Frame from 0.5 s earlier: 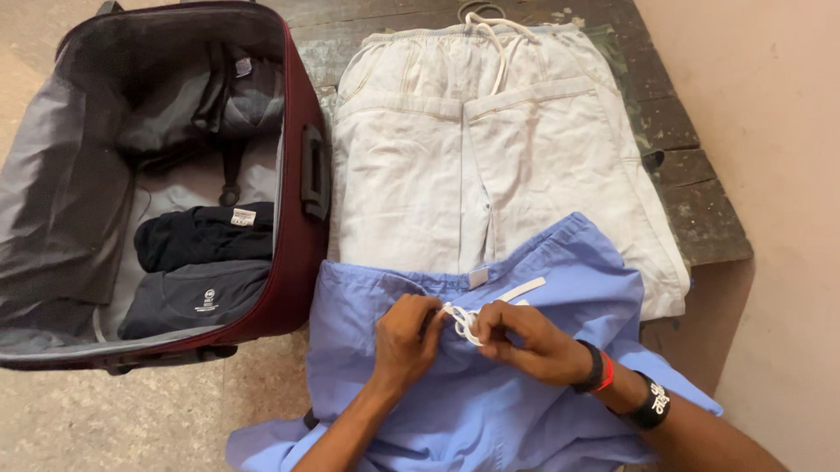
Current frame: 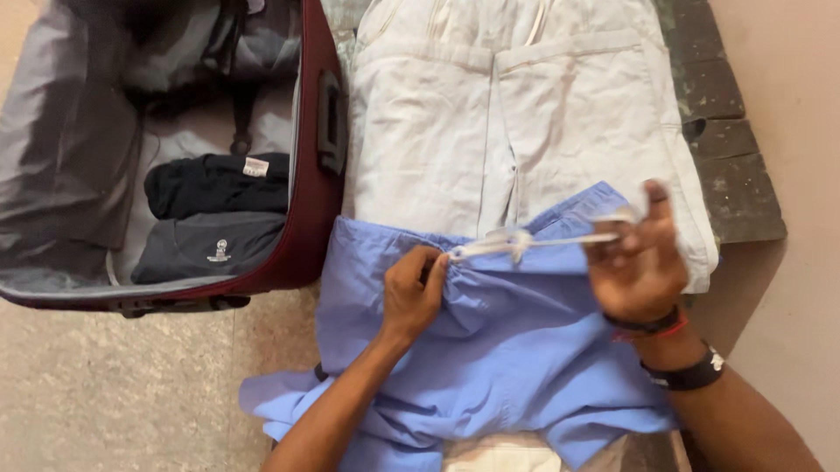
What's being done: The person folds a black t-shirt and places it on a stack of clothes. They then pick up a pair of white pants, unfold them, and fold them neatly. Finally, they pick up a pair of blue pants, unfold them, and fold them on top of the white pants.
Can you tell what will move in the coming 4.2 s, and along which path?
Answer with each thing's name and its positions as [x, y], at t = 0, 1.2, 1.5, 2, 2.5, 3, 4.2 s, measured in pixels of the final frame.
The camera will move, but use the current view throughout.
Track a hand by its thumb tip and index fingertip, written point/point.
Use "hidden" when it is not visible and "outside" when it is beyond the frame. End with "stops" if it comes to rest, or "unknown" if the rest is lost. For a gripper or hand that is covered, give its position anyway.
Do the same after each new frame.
blue drawstring pants: [488, 367] [487, 376] [487, 376] [487, 377] [488, 388] stops
left hand: [445, 257]/[440, 259] [463, 285]/[461, 267] [440, 267]/[441, 256] [471, 298]/[469, 286] [460, 290]/[463, 281] [460, 295]/[458, 286] [464, 297]/[462, 292]
right hand: [672, 230]/[646, 193] [479, 295]/[483, 284] [480, 321]/[507, 311] [474, 299]/[482, 279] [480, 307]/[485, 303] [477, 328]/[478, 314] [484, 306]/[480, 279]

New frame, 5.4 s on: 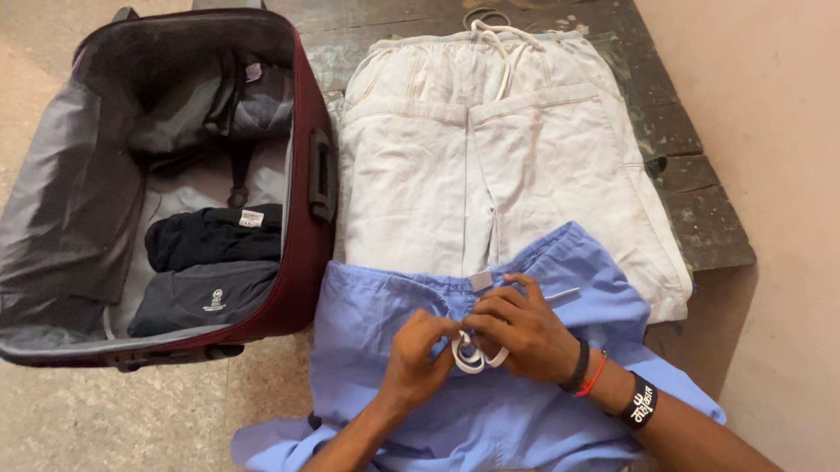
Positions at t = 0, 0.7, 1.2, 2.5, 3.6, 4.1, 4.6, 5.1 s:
blue drawstring pants: [480, 423] [481, 424] [482, 411] [478, 410] [480, 185] [482, 195] [464, 193] [482, 194]
left hand: [453, 341]/[455, 329] [476, 366]/[467, 338] [404, 300]/[401, 292] [365, 302]/[348, 294] [391, 37]/outside [381, 107]/[353, 93] [395, 309]/[369, 256] [369, 398]/[329, 342]
right hand: [476, 339]/[467, 319] [501, 302]/[503, 295] [590, 229]/[585, 231] [565, 254]/[581, 224] outside [586, 89]/[596, 66] [587, 326]/[609, 273] [597, 386]/[603, 328]

